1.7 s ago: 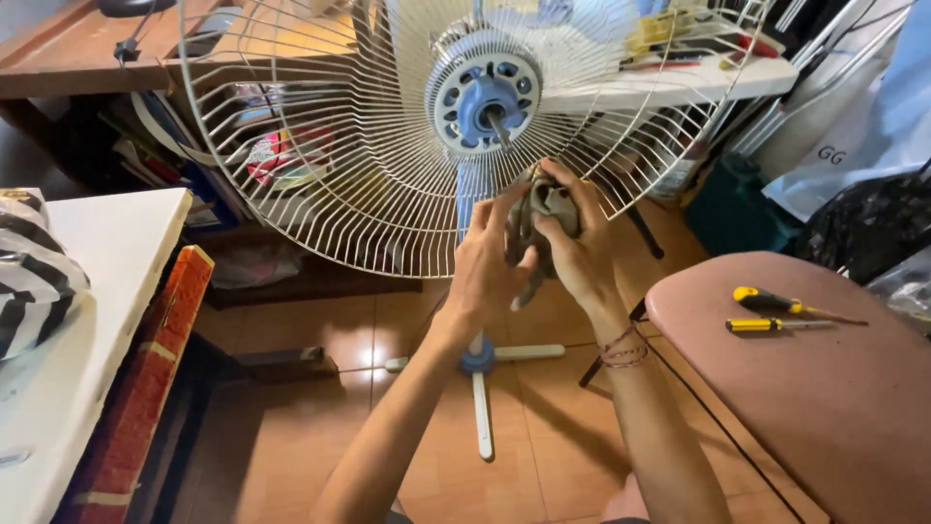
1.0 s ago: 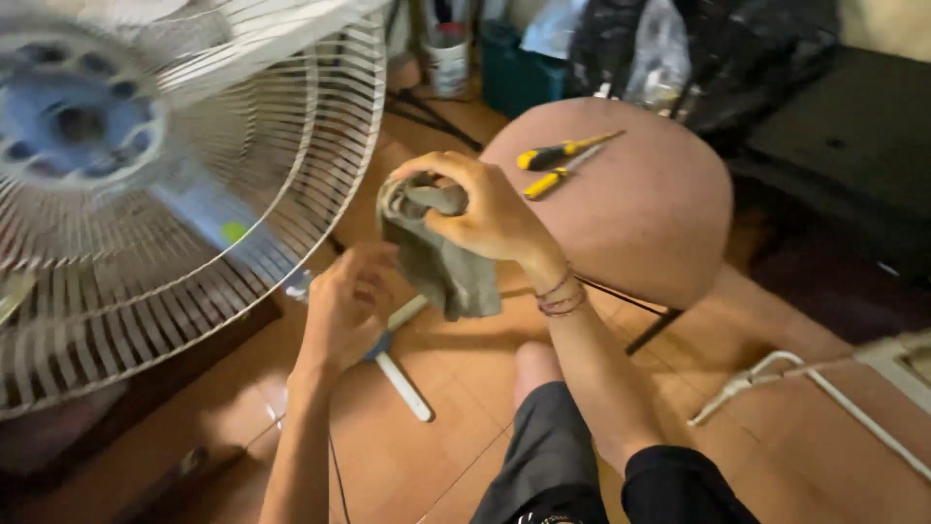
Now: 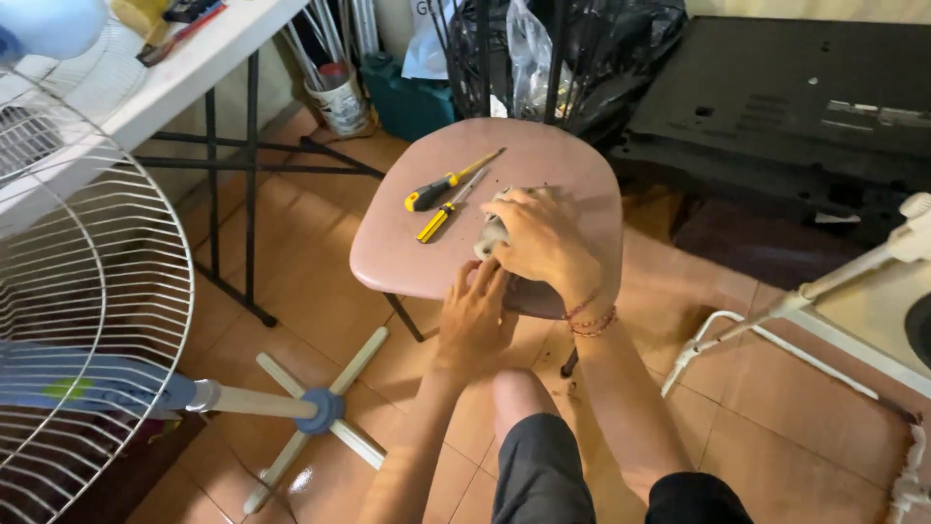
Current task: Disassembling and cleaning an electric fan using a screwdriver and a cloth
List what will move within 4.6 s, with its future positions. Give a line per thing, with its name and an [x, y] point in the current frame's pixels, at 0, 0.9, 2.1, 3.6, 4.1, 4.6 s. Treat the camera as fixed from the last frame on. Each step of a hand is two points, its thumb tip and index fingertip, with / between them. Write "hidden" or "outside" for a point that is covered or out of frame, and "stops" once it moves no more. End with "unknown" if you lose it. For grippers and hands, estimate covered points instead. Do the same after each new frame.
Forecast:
grey-green cloth: [495, 236] [526, 243] stops
large screwdriver with black and yellow handle: [452, 179] [450, 182] [377, 262] [253, 400] [223, 402] [237, 423]
blue and white pedestal fan: [61, 381] [61, 381] [61, 381] [61, 381] [72, 358] [53, 390]
left hand: [505, 314]/[511, 264] [432, 328]/[447, 300] [365, 291]/[378, 271] [156, 413]/[173, 408] [178, 378]/[74, 393] [122, 391]/[111, 414]
right hand: [499, 244]/[487, 213] [419, 219]/[412, 188] [394, 303]/[391, 297] [254, 441]/[231, 414] [224, 438]/[206, 413] [250, 447]/[225, 436]

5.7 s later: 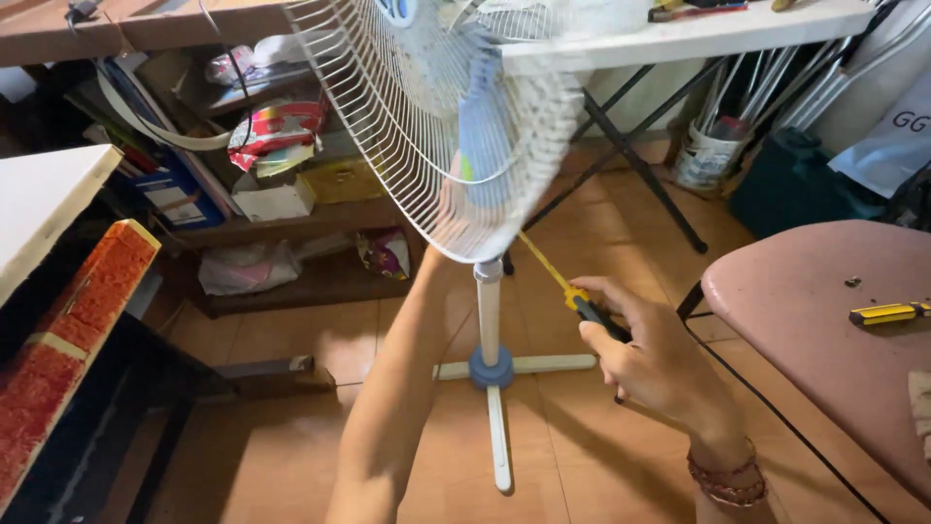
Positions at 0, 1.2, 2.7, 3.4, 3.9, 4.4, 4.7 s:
large screwdriver with black and yellow handle: [575, 297] [563, 297] [566, 275] [571, 276] [563, 266] [612, 229] [591, 201]
blue and white pedestal fan: [484, 160] [488, 164] [500, 173] [499, 192] [499, 178] stops
left hand: [509, 201]/[479, 157] [514, 222]/[495, 154] [517, 238]/[479, 195] [524, 237]/[476, 200] stops
right hand: [587, 324]/[564, 298] [569, 334]/[557, 294] [567, 305]/[582, 277] [573, 300]/[582, 280] [576, 284]/[564, 270] [632, 258]/[627, 225] [612, 227]/[606, 194]

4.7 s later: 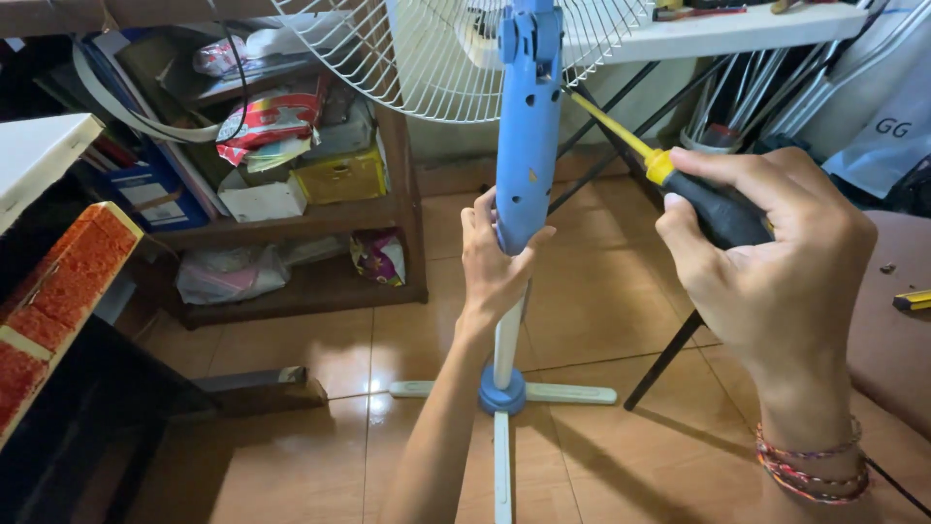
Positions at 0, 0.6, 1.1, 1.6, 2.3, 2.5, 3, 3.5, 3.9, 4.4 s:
large screwdriver with black and yellow handle: [659, 166] [622, 139] [612, 164] [645, 195] [625, 179] [606, 168] [609, 145] [609, 147] [586, 145] [606, 161]
left hand: [552, 230]/[501, 190] [543, 230]/[498, 193] [540, 212]/[495, 179] [544, 123]/[521, 65] [567, 128]/[536, 75] [566, 128]/[521, 73] [557, 122]/[501, 66] [551, 126]/[500, 67] [551, 127]/[510, 67] [550, 130]/[502, 70]
right hand: [683, 196]/[679, 157] [642, 157]/[635, 143] [622, 194]/[638, 147] [663, 220]/[671, 186] [643, 194]/[649, 165] [620, 188]/[627, 157] [625, 162]/[625, 133] [626, 131]/[609, 157] [610, 163]/[594, 135] [599, 182]/[626, 196]

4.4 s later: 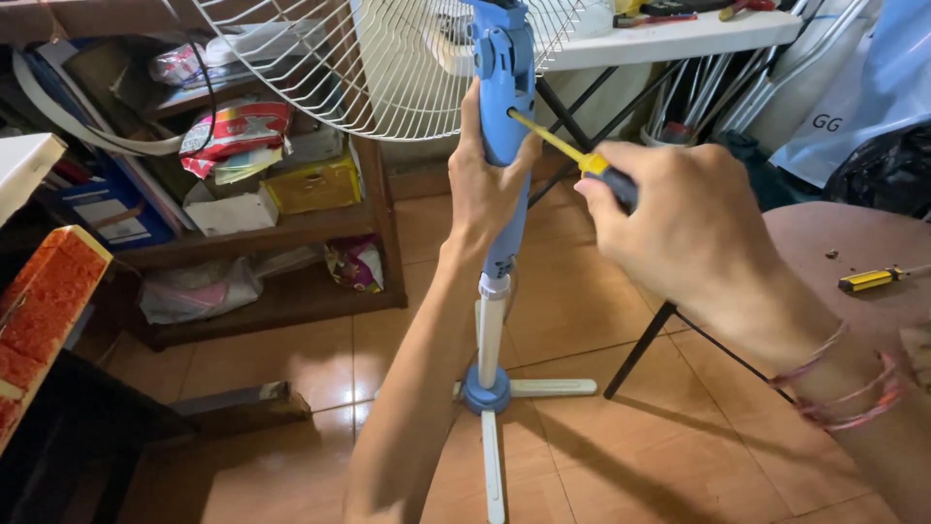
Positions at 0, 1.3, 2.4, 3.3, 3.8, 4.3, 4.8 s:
large screwdriver with black and yellow handle: [592, 164] [588, 157] [570, 144] [587, 148] [575, 142] [576, 144] [582, 143]
right hand: [586, 185]/[612, 197] [594, 137]/[594, 178] [597, 155]/[584, 142] [576, 177]/[584, 112] [573, 163]/[596, 153] [550, 169]/[584, 86] [579, 145]/[601, 103]

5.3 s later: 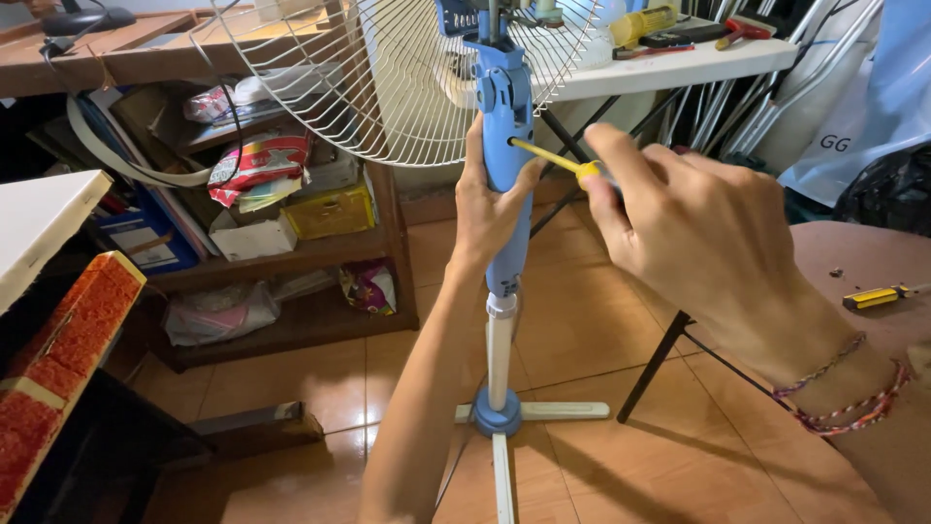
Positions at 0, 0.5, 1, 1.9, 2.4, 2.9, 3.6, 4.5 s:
left hand: [539, 160]/[495, 107] [539, 159]/[495, 108] [531, 162]/[495, 112] [534, 160]/[493, 109] [531, 165]/[499, 109] [527, 164]/[496, 117] [536, 159]/[503, 115] [463, 145]/[499, 157]
right hand: [598, 163]/[600, 148] [588, 170]/[588, 134] [574, 200]/[571, 154] [581, 187]/[585, 152] [613, 176]/[573, 154] [611, 180]/[574, 151] [592, 183]/[614, 163] [602, 188]/[598, 168]

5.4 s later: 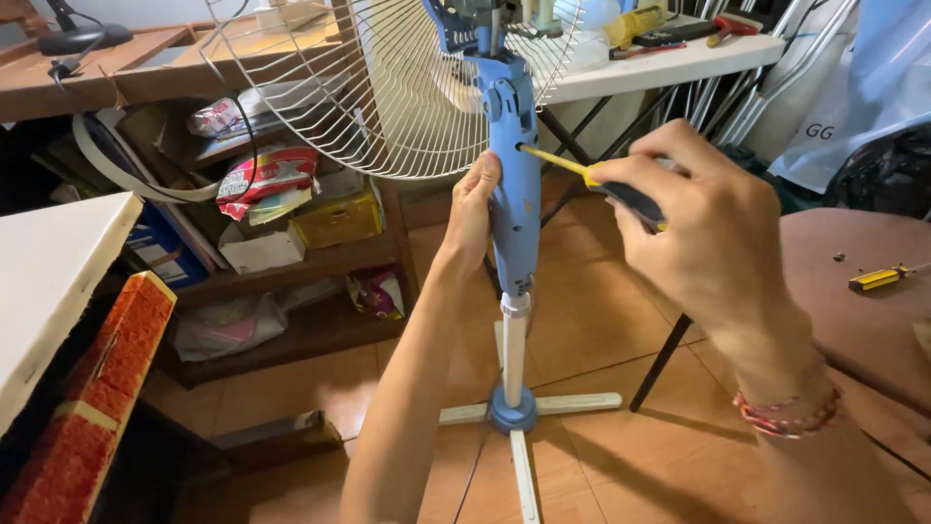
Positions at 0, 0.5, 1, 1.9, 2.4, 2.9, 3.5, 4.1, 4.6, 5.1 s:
large screwdriver with black and yellow handle: [594, 175] [694, 192] [666, 194] [629, 163] [624, 164] [714, 188] [688, 200] [642, 187] [633, 171] [620, 165]
blue and white pedestal fan: [515, 196] [522, 200] [542, 201] [530, 201] [527, 201] [534, 206] [551, 203] [539, 203] [527, 201] [524, 200]
left hand: [490, 153]/[520, 150] [490, 153]/[521, 153] [533, 161]/[524, 136] [548, 169]/[527, 126] [547, 169]/[526, 129] [547, 175]/[526, 139] [562, 180]/[551, 144] [561, 168]/[532, 150] [550, 167]/[519, 148] [548, 167]/[523, 143]
right hand: [620, 182]/[596, 176] [701, 210]/[720, 184] [669, 207]/[686, 186] [643, 175]/[639, 160] [638, 173]/[641, 167] [736, 190]/[736, 176] [700, 212]/[708, 193] [654, 201]/[659, 183] [650, 174]/[648, 168] [640, 184]/[635, 166]

